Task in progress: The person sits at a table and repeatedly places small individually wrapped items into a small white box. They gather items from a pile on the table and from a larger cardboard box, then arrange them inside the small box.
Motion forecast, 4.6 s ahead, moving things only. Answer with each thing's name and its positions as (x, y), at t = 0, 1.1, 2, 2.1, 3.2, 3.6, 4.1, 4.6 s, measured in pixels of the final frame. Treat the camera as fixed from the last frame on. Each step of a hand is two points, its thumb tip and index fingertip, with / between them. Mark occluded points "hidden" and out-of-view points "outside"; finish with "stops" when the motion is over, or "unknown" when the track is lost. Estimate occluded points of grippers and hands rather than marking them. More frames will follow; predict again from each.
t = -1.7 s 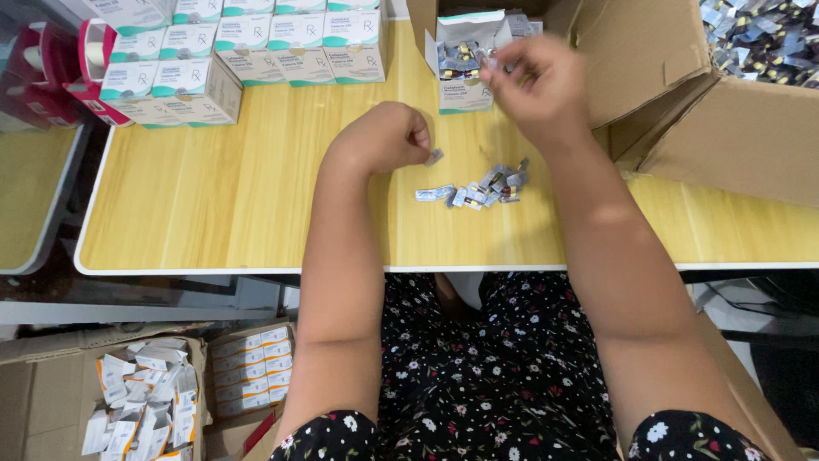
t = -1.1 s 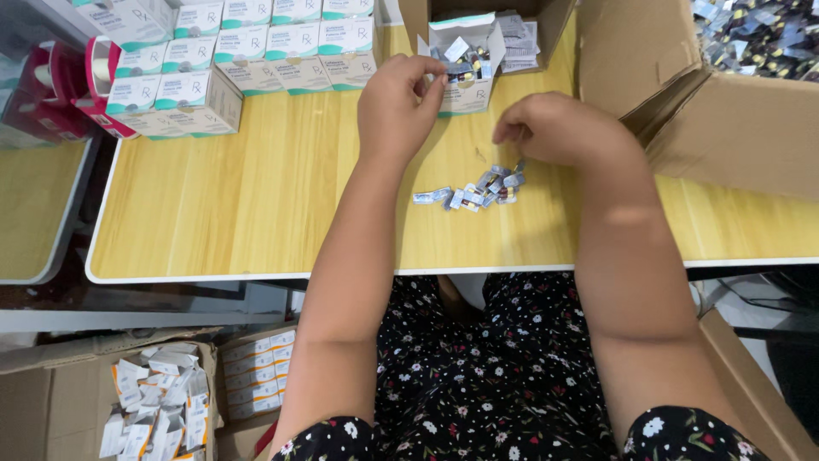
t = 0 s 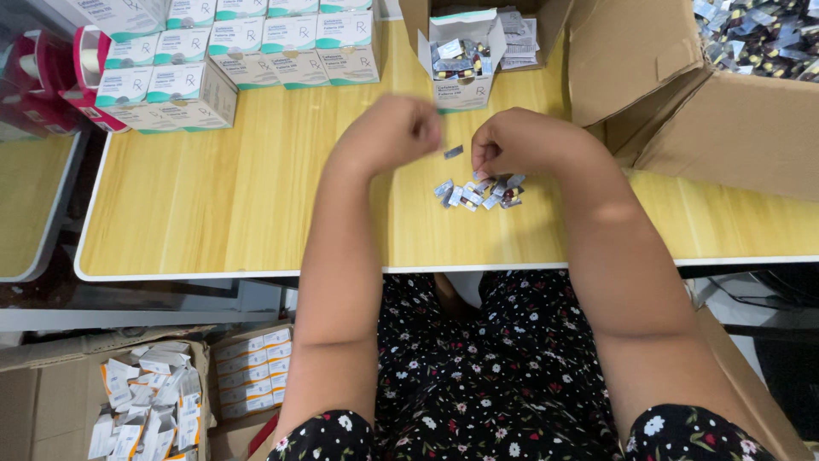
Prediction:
left hand: (433, 143)/(433, 139) (448, 100)/(441, 100) (467, 106)/(443, 48) (463, 109)/(440, 56) (453, 108)/(427, 46) (426, 131)/(398, 93) (439, 186)/(443, 171) (445, 193)/(448, 182)
right hand: (488, 176)/(483, 173) (473, 135)/(480, 126) (523, 42)/(526, 35) (523, 41)/(525, 35) (509, 43)/(521, 19) (486, 118)/(481, 114) (480, 175)/(475, 167) (485, 132)/(478, 119)

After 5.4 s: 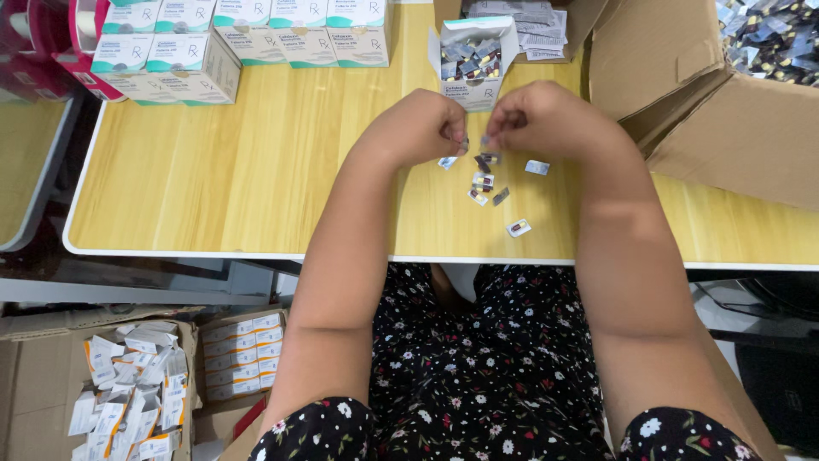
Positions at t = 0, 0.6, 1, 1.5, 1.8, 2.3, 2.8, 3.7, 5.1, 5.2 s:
small white and teal medicine box: (472, 68) (472, 68) (472, 68) (472, 68) (472, 68) (470, 68) (474, 66) (479, 68) (487, 80) (485, 80)
left hand: (459, 155)/(455, 142) (462, 71)/(446, 65) (453, 179)/(444, 159) (471, 82)/(457, 73) (451, 53)/(444, 49) (436, 74)/(405, 14) (474, 94)/(439, 21) (476, 105)/(469, 55) (479, 111)/(490, 41) (480, 109)/(491, 42)
right hand: (490, 145)/(492, 135) (496, 163)/(489, 145) (495, 138)/(494, 129) (493, 85)/(498, 70) (472, 149)/(461, 130) (501, 62)/(510, 32) (497, 67)/(510, 32) (499, 56)/(520, 7) (492, 81)/(496, 67) (495, 84)/(496, 72)

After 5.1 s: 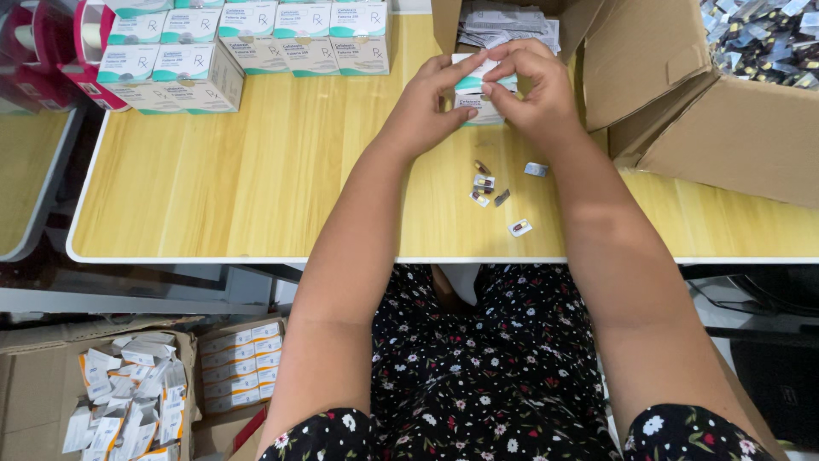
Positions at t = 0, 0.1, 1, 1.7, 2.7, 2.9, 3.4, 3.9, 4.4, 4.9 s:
small white and teal medicine box: (481, 90) (480, 89) (479, 93) (485, 96) (486, 93) (486, 91) (484, 89) (480, 90) (433, 99) outside
left hand: (474, 119)/(484, 52) (475, 118)/(484, 53) (472, 86)/(483, 57) (477, 90)/(488, 65) (477, 116)/(492, 75) (479, 113)/(492, 70) (474, 109)/(486, 68) (480, 112)/(485, 88) (423, 120)/(435, 46) outside
right hand: (486, 90)/(490, 78) (489, 94)/(490, 82) (492, 89)/(496, 75) (513, 100)/(498, 83) (499, 110)/(503, 94) (498, 107)/(497, 89) (492, 110)/(503, 86) (491, 107)/(502, 99) (483, 83)/(483, 66) (487, 76)/(489, 71)

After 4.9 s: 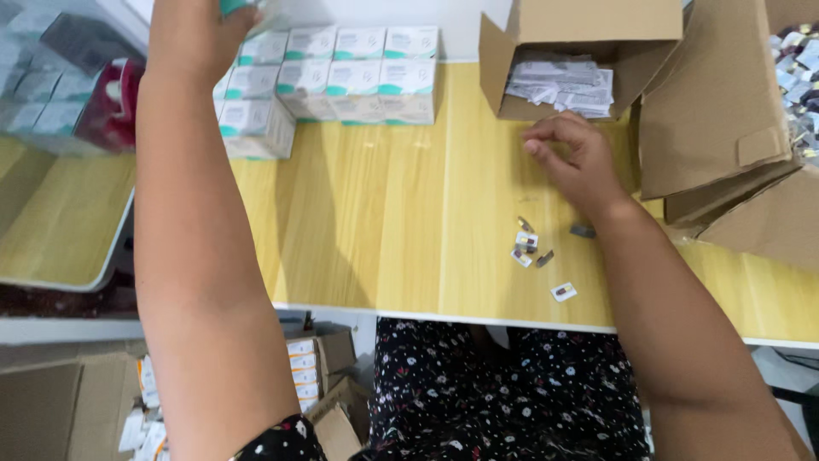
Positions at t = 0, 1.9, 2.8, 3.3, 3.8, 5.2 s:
small white and teal medicine box: (246, 10) hidden hidden hidden hidden (152, 24)
small white and teal medicine box: hidden (724, 412) (724, 412) (730, 423) (736, 440) (585, 300)
left hand: (250, 24)/outside (668, 367)/(672, 356) (649, 388)/(648, 386) (657, 397)/(656, 396) (659, 412)/(657, 413) (560, 326)/(580, 254)

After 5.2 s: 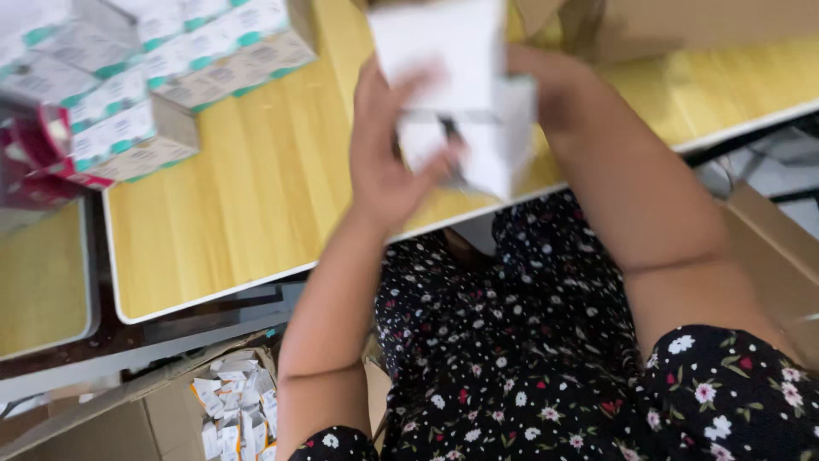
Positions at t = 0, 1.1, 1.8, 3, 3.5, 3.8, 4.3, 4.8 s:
small white and teal medicine box: (461, 115) (305, 68) (336, 54) (309, 47) (290, 45) (308, 55) (329, 58) (331, 57)
folded paper leaflet: hidden hidden hidden hidden hidden hidden (347, 17) (364, 46)
left hand: (457, 152)/(431, 78) (268, 75)/(254, 21) (293, 74)/(279, 23) (322, 93)/(283, 49) (310, 94)/(247, 33) (321, 103)/(246, 31) (347, 97)/(243, 16) (349, 102)/(254, 16)
right hand: (442, 68)/(427, 64) (319, 74)/(290, 3) (357, 9)/outside outside outside unknown

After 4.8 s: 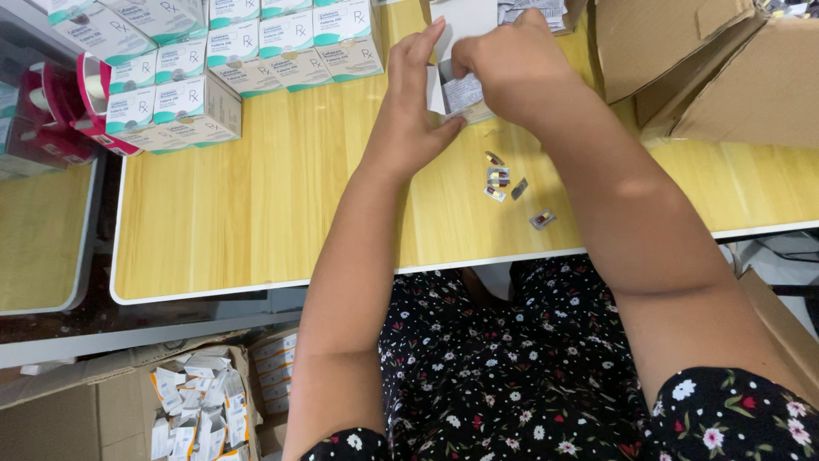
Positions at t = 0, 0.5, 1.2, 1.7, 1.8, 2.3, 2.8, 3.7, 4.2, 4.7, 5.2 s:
small white and teal medicine box: (461, 85) (457, 80) (459, 81) (458, 76) (455, 74) (467, 63) stops
blister-packed capsule: (543, 220) (543, 220) (543, 220) (543, 220) (543, 220) (543, 220) (555, 211) (536, 180) stops
left hand: (463, 125)/(441, 23) (461, 127)/(450, 28) (465, 121)/(447, 26) (458, 113)/(438, 22) (463, 114)/(431, 21) (451, 104)/(416, 34) (532, 198)/(534, 150) (557, 162)/(569, 119) (556, 153)/(569, 118) (545, 141)/(555, 114) (534, 142)/(540, 118)
right hand: (488, 67)/(464, 74) (492, 86)/(471, 89) (480, 54)/(472, 59) (471, 43)/(472, 45) (474, 41)/(467, 45) outside/(523, 6) (550, 218)/(563, 133) (758, 23)/outside (777, 31)/(770, 16) outside outside

